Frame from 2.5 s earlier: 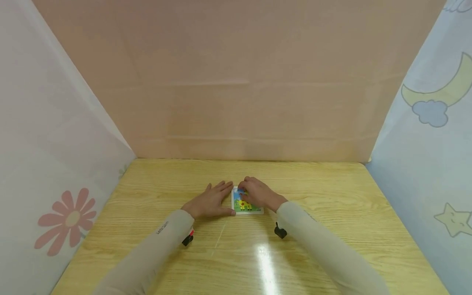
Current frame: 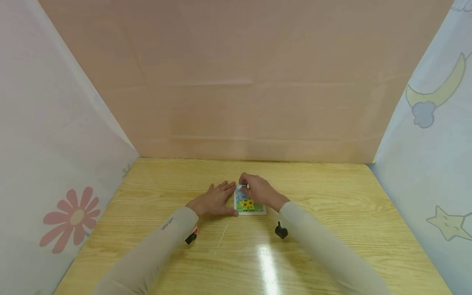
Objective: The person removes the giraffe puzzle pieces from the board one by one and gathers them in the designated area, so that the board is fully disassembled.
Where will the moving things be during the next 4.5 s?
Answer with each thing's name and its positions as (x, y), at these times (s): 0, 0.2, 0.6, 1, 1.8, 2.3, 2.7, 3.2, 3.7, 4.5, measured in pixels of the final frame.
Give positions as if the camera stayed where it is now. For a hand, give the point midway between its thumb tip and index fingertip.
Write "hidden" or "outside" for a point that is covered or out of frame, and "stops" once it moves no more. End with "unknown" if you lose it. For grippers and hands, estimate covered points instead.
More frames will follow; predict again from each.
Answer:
sky and white cloud corner puzzle piece: (242, 188) (250, 186) (265, 185) (273, 185) (275, 187) hidden hidden hidden hidden hidden
right hand: (243, 190) (252, 187) (268, 185) (277, 186) (277, 188) (273, 185) (262, 192) (257, 193) (254, 195) (251, 194)

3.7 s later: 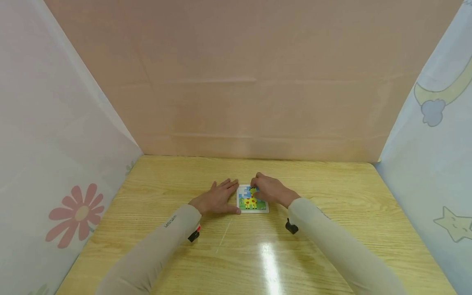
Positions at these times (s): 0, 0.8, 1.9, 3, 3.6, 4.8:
giraffe head puzzle piece: (252, 190) (253, 190) (254, 189) (265, 179) (286, 182) (288, 187)
right hand: (257, 193) (254, 193) (256, 193) (271, 181) (294, 184) (294, 184)

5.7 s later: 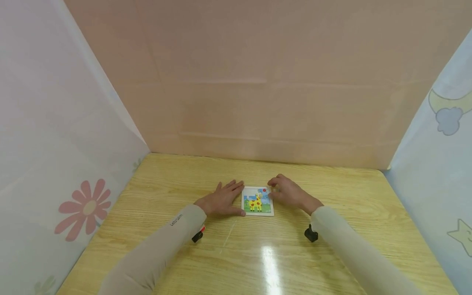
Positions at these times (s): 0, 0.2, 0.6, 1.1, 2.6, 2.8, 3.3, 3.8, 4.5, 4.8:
red sun corner puzzle piece: (263, 191) (263, 191) (262, 191) (263, 190) (303, 188) (308, 190) (310, 193) stops
right hand: (272, 192) (270, 192) (266, 194) (267, 193) (309, 187) (313, 188) (315, 192) (314, 193) (282, 191) (267, 194)

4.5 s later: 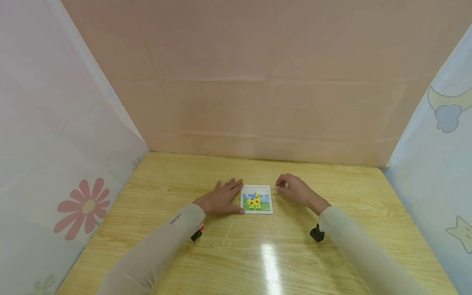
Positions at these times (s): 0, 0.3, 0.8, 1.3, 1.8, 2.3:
right hand: (281, 190) (266, 193) (253, 199) (250, 202) stops

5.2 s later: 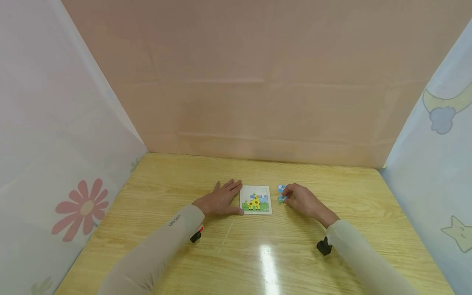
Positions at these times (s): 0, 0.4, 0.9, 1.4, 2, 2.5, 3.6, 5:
giraffe body puzzle piece: (255, 200) (255, 200) (255, 200) (255, 200) (255, 200) (254, 199) (255, 198) (289, 199)
right hand: (288, 202) (288, 200) (276, 199) (261, 202) (260, 202) (259, 202) (258, 198) (297, 197)

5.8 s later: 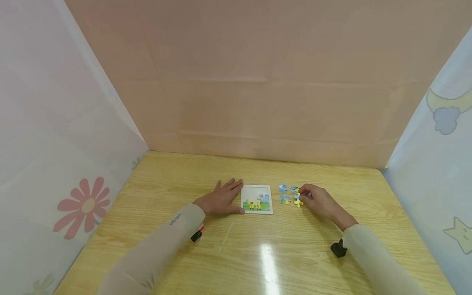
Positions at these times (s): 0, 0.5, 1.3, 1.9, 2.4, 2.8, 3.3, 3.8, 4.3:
blue sky edge puzzle piece: (264, 198) (264, 198) (264, 198) (264, 199) (264, 199) (264, 198) (272, 196) (292, 197) (308, 201)
right hand: (304, 198) (302, 196) (272, 201) (270, 201) (267, 203) (269, 203) (278, 196) (299, 197) (313, 201)

